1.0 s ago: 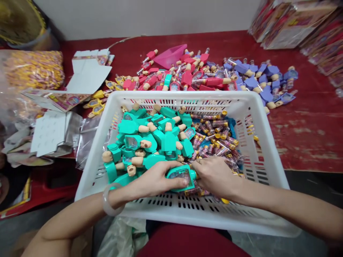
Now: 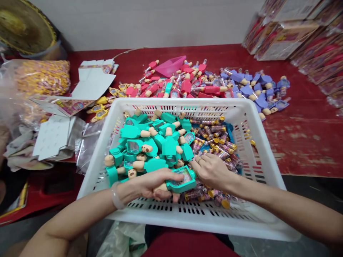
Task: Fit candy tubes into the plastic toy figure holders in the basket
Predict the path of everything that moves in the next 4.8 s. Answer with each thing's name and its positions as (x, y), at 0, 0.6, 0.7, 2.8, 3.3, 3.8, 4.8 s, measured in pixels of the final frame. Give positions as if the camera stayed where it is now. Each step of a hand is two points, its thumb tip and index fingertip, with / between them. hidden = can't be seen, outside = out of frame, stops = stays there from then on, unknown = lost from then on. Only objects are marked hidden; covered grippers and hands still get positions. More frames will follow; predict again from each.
teal toy figure holder: (181, 180) (182, 174) (182, 164) (151, 93) stops
teal toy figure holder: hidden hidden hidden (188, 157) (189, 163) (192, 175) (189, 171)
candy tube with yellow cap: (197, 173) (196, 171) (197, 161) hidden hidden hidden hidden
left hand: (185, 176)/(182, 192) (182, 182)/(182, 170) (184, 179)/(179, 171) (196, 173)/(186, 151) (195, 179)/(188, 169) (199, 185)/(191, 174) (191, 183)/(189, 178)
right hand: (196, 166)/(196, 169) (195, 172)/(196, 172) (197, 162)/(194, 161) unknown

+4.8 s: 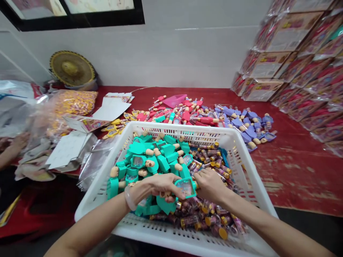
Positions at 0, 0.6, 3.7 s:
teal toy figure holder: (185, 188) (182, 157) (138, 116)
candy tube with yellow cap: (199, 185) (201, 153) hidden
left hand: (186, 200)/(185, 197) (178, 164)/(175, 167) (186, 190)/(186, 183)
right hand: (198, 184)/(195, 182) (204, 161)/(205, 146) (196, 184)/(196, 185)

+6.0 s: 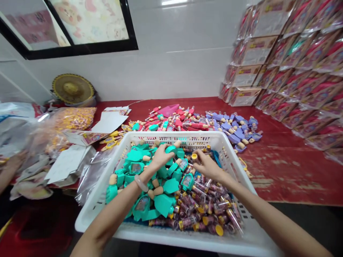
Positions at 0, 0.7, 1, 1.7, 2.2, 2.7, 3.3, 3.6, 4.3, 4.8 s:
teal toy figure holder: (171, 149) (178, 164) (179, 165) (180, 164) (181, 164) (181, 170) (183, 171) (178, 165) (177, 173) (177, 180)
candy tube with yellow cap: (197, 158) (194, 170) (195, 172) (197, 170) (198, 170) (197, 174) (199, 176) (194, 171) (192, 170) (191, 179)
left hand: (173, 154)/(173, 148) (180, 163)/(176, 161) (182, 164)/(180, 163) (180, 162)/(177, 167) (182, 163)/(180, 162) (184, 168)/(181, 171) (186, 169)/(185, 164) (179, 163)/(179, 164) (183, 169)/(179, 172) (187, 181)/(189, 181)
right hand: (195, 163)/(192, 157) (188, 172)/(188, 171) (189, 173)/(189, 172) (193, 168)/(193, 171) (196, 169)/(196, 171) (196, 172)/(196, 174) (190, 185)/(198, 186) (189, 177)/(188, 169) (191, 174)/(187, 169) (188, 180)/(181, 173)

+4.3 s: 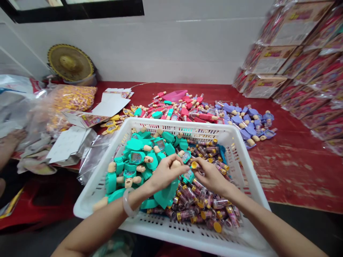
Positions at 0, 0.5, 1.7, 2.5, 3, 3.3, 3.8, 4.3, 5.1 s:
teal toy figure holder: (181, 170) (179, 177) (178, 174) (182, 177) (175, 167) (182, 169) (183, 179) (183, 181) (186, 178)
candy tube with yellow cap: (197, 167) (195, 176) (197, 177) (197, 176) (190, 178) (197, 177) (197, 183) (197, 190) (198, 183)
left hand: (189, 167)/(183, 168) (192, 179)/(193, 179) (188, 171)/(188, 169) (195, 182)/(194, 184) (174, 149)/(171, 146) (178, 165)/(172, 158) (186, 190)/(181, 183) (187, 189)/(183, 194) (182, 187)/(185, 178)
right hand: (195, 171)/(191, 165) (192, 177)/(185, 169) (194, 181)/(190, 156) (199, 177)/(190, 154) (182, 186)/(176, 171) (188, 179)/(186, 174) (195, 183)/(193, 182) (195, 188)/(194, 187) (195, 187)/(196, 188)

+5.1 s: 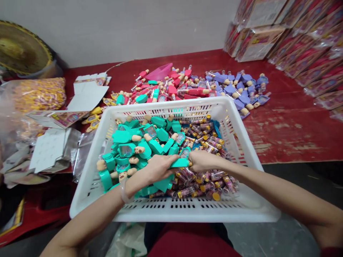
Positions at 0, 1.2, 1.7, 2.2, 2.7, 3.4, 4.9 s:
teal toy figure holder: (180, 163) (178, 159) (145, 82) (119, 80) stops
teal toy figure holder: (185, 153) (185, 153) (185, 153) (185, 153) (173, 146) (176, 160) (180, 162)
candy tube with yellow cap: (193, 163) (191, 157) (145, 72) hidden hidden hidden hidden
candy tube with yellow cap: hidden hidden hidden (195, 139) (191, 145) (192, 157) (194, 161)
left hand: (178, 170)/(180, 161) (178, 170)/(176, 159) (181, 136)/(189, 125) (180, 156)/(188, 149) (172, 150)/(165, 147) (176, 167)/(174, 163) (170, 164)/(178, 157)
right hand: (192, 167)/(193, 168) (190, 160)/(189, 155) (189, 156)/(193, 153) (194, 143)/(193, 137) (190, 148)/(186, 143) (190, 158)/(189, 157) (190, 166)/(193, 164)

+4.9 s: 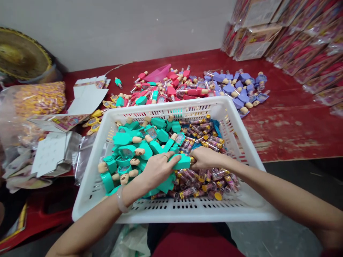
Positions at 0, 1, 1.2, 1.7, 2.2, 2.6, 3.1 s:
teal toy figure holder: (181, 162) (180, 171) (179, 172) (180, 170) (179, 170) (148, 91) (155, 85)
candy tube with yellow cap: (195, 161) (193, 170) (192, 170) (193, 169) (191, 167) (151, 76) hidden
left hand: (171, 165)/(179, 158) (174, 176)/(183, 164) (175, 176)/(182, 164) (172, 173)/(185, 163) (179, 178)/(183, 163) (167, 113)/(155, 99) (178, 155)/(177, 140)
right hand: (191, 166)/(194, 164) (192, 172)/(193, 171) (191, 173)/(191, 171) (190, 174)/(189, 171) (193, 173)/(190, 166) (205, 150)/(206, 148) (196, 145)/(196, 137)

